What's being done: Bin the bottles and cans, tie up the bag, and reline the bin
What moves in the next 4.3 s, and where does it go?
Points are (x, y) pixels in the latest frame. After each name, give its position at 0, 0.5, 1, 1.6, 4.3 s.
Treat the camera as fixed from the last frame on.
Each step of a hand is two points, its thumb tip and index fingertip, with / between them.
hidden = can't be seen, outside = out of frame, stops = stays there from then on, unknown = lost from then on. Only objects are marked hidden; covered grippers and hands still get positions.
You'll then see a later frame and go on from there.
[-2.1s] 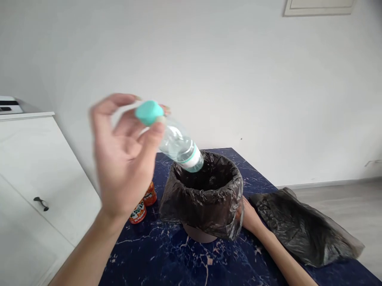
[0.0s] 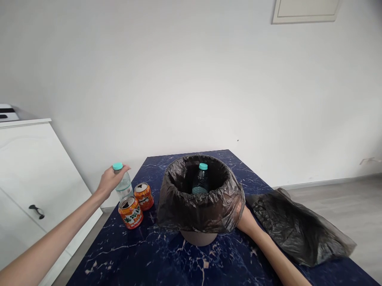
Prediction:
clear plastic bottle with teal cap: (124, 184) (152, 140) (207, 177) (214, 184) (214, 184)
orange soda can: (144, 196) (144, 196) (144, 196) (144, 196) (138, 162)
left hand: (130, 165)/(129, 169) (144, 107)/(146, 113) (236, 171)/(227, 172) (191, 145)/(192, 144) (143, 165)/(130, 148)

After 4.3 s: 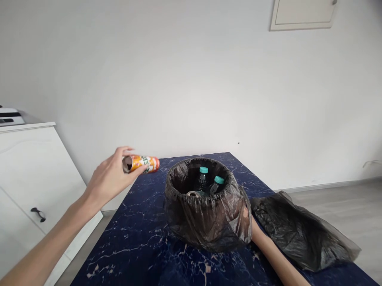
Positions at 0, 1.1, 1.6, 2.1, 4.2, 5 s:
orange soda can: (141, 164) (193, 188) (193, 188) (193, 188) hidden hidden
translucent black bin liner with rubbish: (207, 209) (207, 209) (207, 209) (207, 209) (191, 155) (183, 143)
round grey-brown waste bin: (202, 210) (202, 210) (202, 210) (204, 210) (195, 185) (195, 185)
left hand: (147, 167)/(135, 151) (179, 148)/(177, 138) (169, 191)/(169, 192) (161, 174)/(171, 190) (158, 168)/(178, 153) (152, 139)/(157, 132)

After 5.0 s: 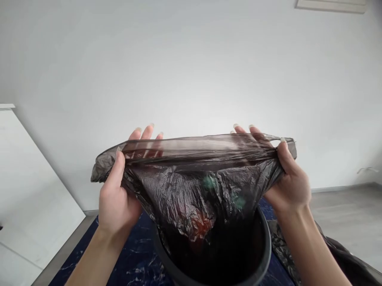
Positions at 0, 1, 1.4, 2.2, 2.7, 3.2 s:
translucent black bin liner with rubbish: (203, 195) (207, 216) (206, 217) (209, 230) (213, 225) (209, 234)
left hand: (127, 146)/(140, 134) (160, 172)/(173, 198) (159, 171)/(174, 197) (191, 188)/(185, 224) (230, 235)/(219, 186) (207, 182)/(202, 194)
right hand: (280, 140)/(251, 132) (295, 223)/(225, 161) (249, 166)/(223, 171) unknown

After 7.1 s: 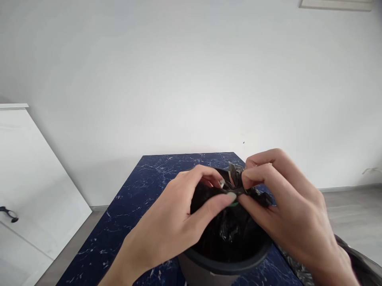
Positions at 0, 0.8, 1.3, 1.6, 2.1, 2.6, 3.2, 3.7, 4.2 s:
translucent black bin liner with rubbish: (227, 222) (223, 220) (217, 213) (216, 211) (217, 210) (216, 211) (215, 213) (214, 212) (224, 219)
left hand: (223, 195)/(224, 184) (220, 175)/(217, 177) (193, 164)/(187, 159) (186, 165)/(179, 160) (190, 167)/(184, 161) (205, 185)/(202, 169) (195, 176)/(185, 177) (197, 175)/(186, 173) (215, 185)/(202, 178)
right hand: (248, 186)/(248, 192) (236, 195)/(237, 181) (244, 204)/(242, 193) (247, 198)/(256, 198) (240, 203)/(243, 188) (224, 205)/(223, 189) (229, 200)/(221, 186) (226, 207)/(218, 186) (227, 205)/(232, 210)

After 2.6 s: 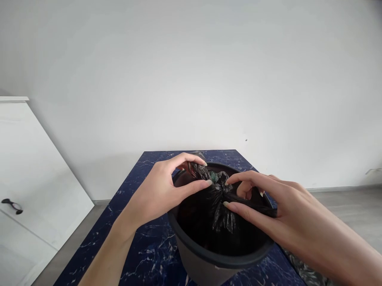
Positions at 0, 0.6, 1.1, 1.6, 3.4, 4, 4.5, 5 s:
translucent black bin liner with rubbish: (221, 210) (219, 212) (219, 211) (229, 218) hidden (278, 171) (266, 181) (269, 183)
round grey-brown waste bin: (220, 238) (220, 238) (220, 238) (220, 238) (232, 220) (221, 209) (214, 200) (212, 197)
left hand: (208, 182)/(205, 165) (198, 172)/(187, 173) (200, 172)/(189, 169) (221, 182)/(207, 174) outside/(265, 229) (253, 242)/(249, 207) (242, 219)/(234, 194) (236, 216)/(226, 189)
right hand: (228, 203)/(227, 186) (233, 198)/(225, 183) (230, 205)/(222, 183) (231, 203)/(236, 209) unknown

